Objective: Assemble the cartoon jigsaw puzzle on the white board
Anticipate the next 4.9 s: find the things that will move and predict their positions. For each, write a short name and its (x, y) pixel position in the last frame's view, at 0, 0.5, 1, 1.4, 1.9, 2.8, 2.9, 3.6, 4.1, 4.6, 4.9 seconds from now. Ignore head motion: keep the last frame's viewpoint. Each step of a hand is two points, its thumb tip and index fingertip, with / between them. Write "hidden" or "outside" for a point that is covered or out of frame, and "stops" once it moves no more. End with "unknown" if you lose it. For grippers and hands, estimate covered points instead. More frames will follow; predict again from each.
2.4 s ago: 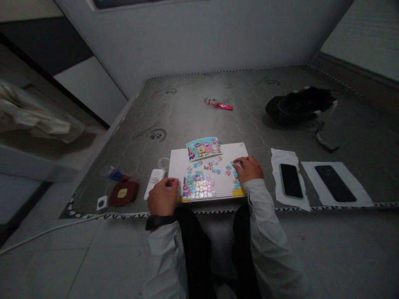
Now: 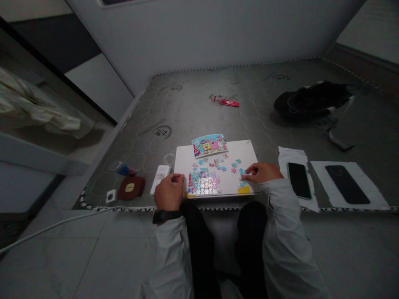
pink and purple puzzle piece: (201, 162) (201, 162) (201, 162) (201, 162) (201, 162) (203, 163) (204, 162) (203, 162) (185, 167) (183, 179) hidden
white and dark patterned puzzle piece: (241, 179) (238, 179) (233, 180) stops
left hand: (183, 176)/(182, 178) (182, 176)/(182, 177) (182, 177)/(181, 178) (183, 179)/(182, 179) (183, 178)/(180, 178) (203, 163)/(200, 161) (203, 163)/(201, 162) (202, 164)/(202, 161) (183, 164)/(183, 164) (183, 180)/(179, 179) (190, 166)/(187, 167)
right hand: (242, 178)/(247, 174) (240, 180)/(239, 176) (234, 180)/(236, 179) (233, 177)/(235, 177) (234, 177)/(235, 176) (235, 171)/(237, 173) stops

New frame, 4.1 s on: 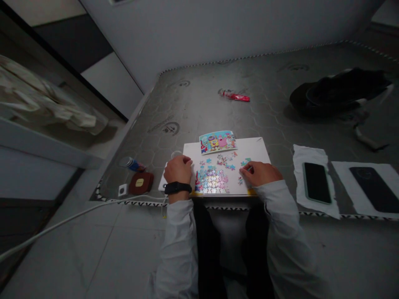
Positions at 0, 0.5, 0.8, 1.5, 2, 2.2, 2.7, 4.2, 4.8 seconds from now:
pink and purple puzzle piece: (192, 164) (189, 177) hidden hidden hidden (191, 175) hidden hidden hidden
light blue puzzle piece: (209, 161) (209, 161) (209, 161) (211, 161) (209, 162) (196, 163) (198, 167) stops
left hand: (190, 162)/(190, 161) (189, 178)/(185, 176) (197, 163)/(194, 164) (211, 161)/(210, 158) (208, 160)/(207, 159) (194, 161)/(195, 161) (198, 166)/(198, 165) (198, 169)/(194, 169) (197, 167)/(195, 169)
right hand: (242, 170)/(244, 172) (243, 169)/(245, 172) (242, 170)/(244, 172) (241, 170)/(244, 171) (242, 170)/(244, 172) (241, 170)/(243, 172) (229, 172)/(232, 175) (207, 186)/(204, 176) (207, 187)/(205, 178)

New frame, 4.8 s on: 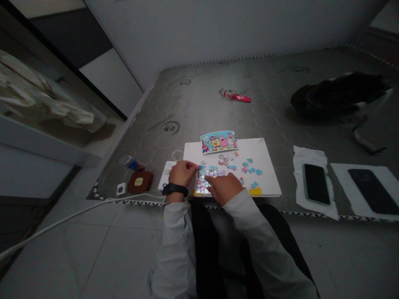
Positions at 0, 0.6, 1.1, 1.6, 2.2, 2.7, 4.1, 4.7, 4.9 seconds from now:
left hand: (198, 167)/(196, 169) (198, 168)/(196, 170) (200, 164)/(198, 167) (204, 165)/(201, 170) (203, 167)/(200, 168) (204, 166)/(201, 166) (203, 165)/(199, 165) (201, 165)/(197, 164) (193, 163)/(189, 164)
right hand: (209, 187)/(206, 178) (204, 183)/(200, 176) (204, 183)/(201, 177) (211, 180)/(208, 175) (211, 181)/(208, 174) (213, 178)/(210, 169) (213, 179)/(208, 170) (214, 178)/(210, 170) (228, 170)/(225, 165)

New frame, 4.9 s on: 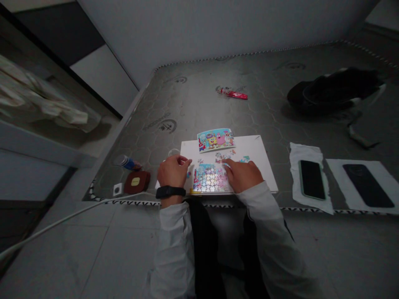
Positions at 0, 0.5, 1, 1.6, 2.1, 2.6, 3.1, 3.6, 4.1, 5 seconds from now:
pink and purple puzzle piece: (188, 174) (187, 174) (190, 175) (184, 170) (184, 168) (189, 171) (189, 171) (190, 172) (190, 172) (186, 167)
left hand: (190, 161)/(186, 163) (185, 176)/(186, 172) (190, 177)/(187, 175) (186, 171)/(184, 169) (185, 169)/(186, 166) (190, 170)/(185, 169) (189, 170)/(186, 168) (190, 171)/(187, 170) (190, 170)/(186, 170) (184, 168)/(187, 165)
right hand: (226, 167)/(222, 162) (254, 162)/(252, 159) (264, 163)/(262, 161) (262, 166)/(260, 163) (261, 166)/(259, 165) (256, 168)/(255, 164) stops

